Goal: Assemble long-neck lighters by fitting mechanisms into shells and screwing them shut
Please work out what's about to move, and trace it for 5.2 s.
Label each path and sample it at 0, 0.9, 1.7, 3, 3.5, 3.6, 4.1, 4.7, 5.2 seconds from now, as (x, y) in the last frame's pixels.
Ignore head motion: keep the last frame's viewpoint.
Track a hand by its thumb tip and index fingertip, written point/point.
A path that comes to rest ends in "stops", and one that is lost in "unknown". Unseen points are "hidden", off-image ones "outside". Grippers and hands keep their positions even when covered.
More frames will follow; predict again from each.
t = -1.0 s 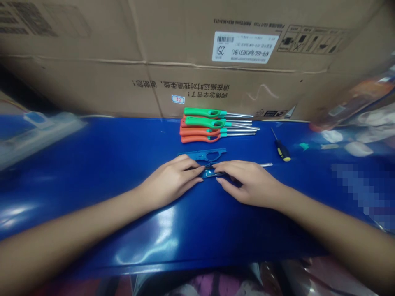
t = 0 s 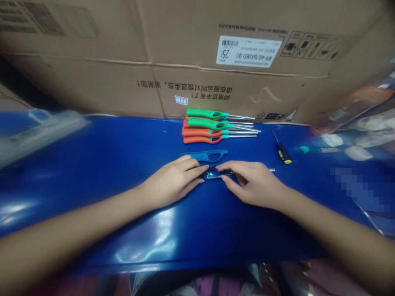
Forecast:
small green plastic trigger: (304, 149) (304, 149) (304, 149) (304, 149) (304, 149) (304, 149) (304, 149) (299, 140) (295, 134)
left hand: (203, 181)/(210, 171) (200, 184)/(213, 184) (200, 185)/(214, 182) (200, 185)/(212, 183) (200, 185)/(211, 182) (201, 185)/(212, 182) (200, 183)/(211, 180) (200, 180)/(211, 177) (201, 180)/(208, 177)
right hand: (225, 179)/(218, 172) (232, 187)/(232, 190) (228, 184)/(221, 180) (227, 181)/(221, 179) (228, 182)/(220, 179) (227, 183)/(220, 180) (228, 182)/(221, 177) (270, 139)/(268, 133) (293, 140)/(288, 136)

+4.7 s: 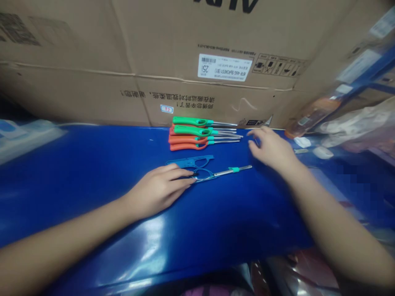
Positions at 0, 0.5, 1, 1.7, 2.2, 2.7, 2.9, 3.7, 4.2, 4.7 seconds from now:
open blue lighter shell with metal neck: (201, 177) (200, 177) (202, 176) (201, 180) (200, 181) (200, 182) (200, 182) (199, 186) (198, 188) (198, 190)
small green plastic trigger: (272, 144) (270, 138) (225, 157) (224, 156) (224, 156) (221, 161) (220, 161) (200, 182) (199, 185) (198, 185)
left hand: (187, 187)/(198, 183) (187, 187)/(195, 183) (188, 191)/(200, 184) (187, 200)/(205, 195) (190, 203)/(204, 200) (184, 189)/(194, 183) (182, 182)/(187, 179) (187, 195)/(195, 184) (190, 194)/(199, 184) (190, 194)/(197, 186)
right hand: (250, 144)/(248, 138) (271, 144)/(266, 141) (225, 161)/(220, 157) (228, 160)/(223, 152) (227, 162)/(225, 158) (225, 167)/(220, 156) (226, 164)/(226, 161) (211, 184)/(210, 187) (210, 187)/(210, 191) (210, 190)/(210, 192)

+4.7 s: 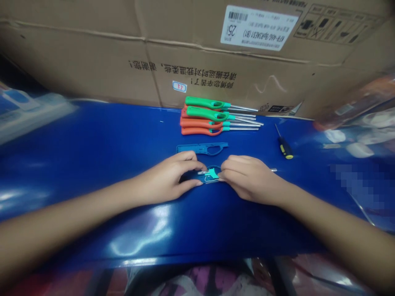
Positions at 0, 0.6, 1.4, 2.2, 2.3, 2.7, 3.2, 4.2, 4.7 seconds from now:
open blue lighter shell with metal neck: (210, 178) (210, 178) (212, 177) (212, 177) (213, 177) (214, 176) (214, 174) (217, 171) (218, 171)
clear gas tank with valve: (331, 146) (331, 146) (331, 146) (331, 146) (331, 146) (331, 146) (331, 146) (311, 144) (303, 143)
left hand: (201, 181)/(209, 173) (201, 181)/(215, 170) (200, 183)/(214, 174) (198, 184)/(215, 178) (198, 184)/(214, 178) (200, 183)/(213, 178) (201, 181)/(216, 169) (197, 178)/(212, 163) (197, 177)/(212, 164)
right hand: (224, 179)/(222, 181) (225, 179)/(220, 181) (225, 180)/(225, 181) (229, 178)/(229, 180) (229, 178)/(229, 179) (228, 176)/(228, 178) (227, 177)/(220, 173) unknown

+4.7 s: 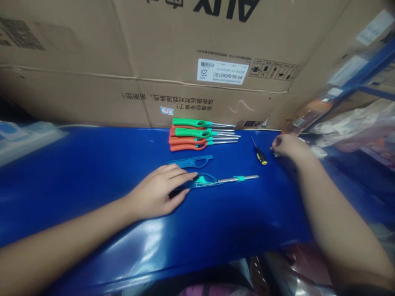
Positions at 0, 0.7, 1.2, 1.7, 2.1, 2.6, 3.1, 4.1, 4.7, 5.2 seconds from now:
clear gas tank with valve: (275, 150) (270, 139) (199, 180) (196, 176) (182, 176) (185, 178) (186, 179) (186, 180) (187, 180) (193, 178)
left hand: (186, 189)/(199, 175) (188, 189)/(199, 174) (194, 189)/(199, 177) (193, 185)/(195, 179) (187, 182)/(188, 181) (187, 184)/(191, 181) stops
right hand: (272, 150)/(273, 148) (269, 144)/(267, 137) (203, 184)/(196, 182) (204, 183)/(204, 180) (203, 186)/(202, 182) (205, 183)/(207, 183) stops

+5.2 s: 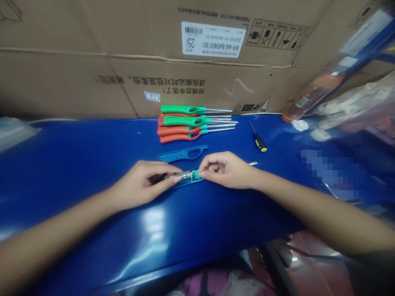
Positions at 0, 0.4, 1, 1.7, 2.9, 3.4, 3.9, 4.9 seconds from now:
right hand: (199, 177)/(201, 177) (199, 177)/(202, 177) (198, 177)/(201, 177) (197, 176)/(200, 176) (197, 173)/(200, 174) (196, 173)/(199, 173) (195, 172)/(199, 173) (195, 170)/(200, 172)

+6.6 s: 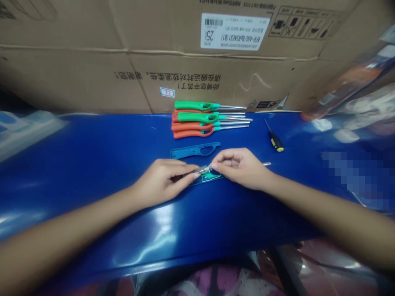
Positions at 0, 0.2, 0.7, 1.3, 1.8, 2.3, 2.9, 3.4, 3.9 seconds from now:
clear gas tank with valve: (199, 171) (199, 171) (199, 171) (192, 173) (189, 179) (188, 179) (188, 178) (187, 176) (188, 175)
left hand: (197, 178)/(204, 172) (197, 178)/(204, 172) (197, 177)/(204, 170) (193, 178)/(201, 171) (189, 184)/(195, 177) (188, 181)/(194, 180) (187, 181)/(194, 179) (188, 181)/(195, 172) (191, 185)/(204, 178)
right hand: (210, 168)/(212, 169) (210, 168)/(211, 169) (210, 166)/(214, 170) (214, 159)/(213, 164) (216, 157)/(214, 162) (218, 178)/(217, 175) (222, 176)/(216, 179) (221, 177)/(215, 175) (223, 175)/(219, 179)

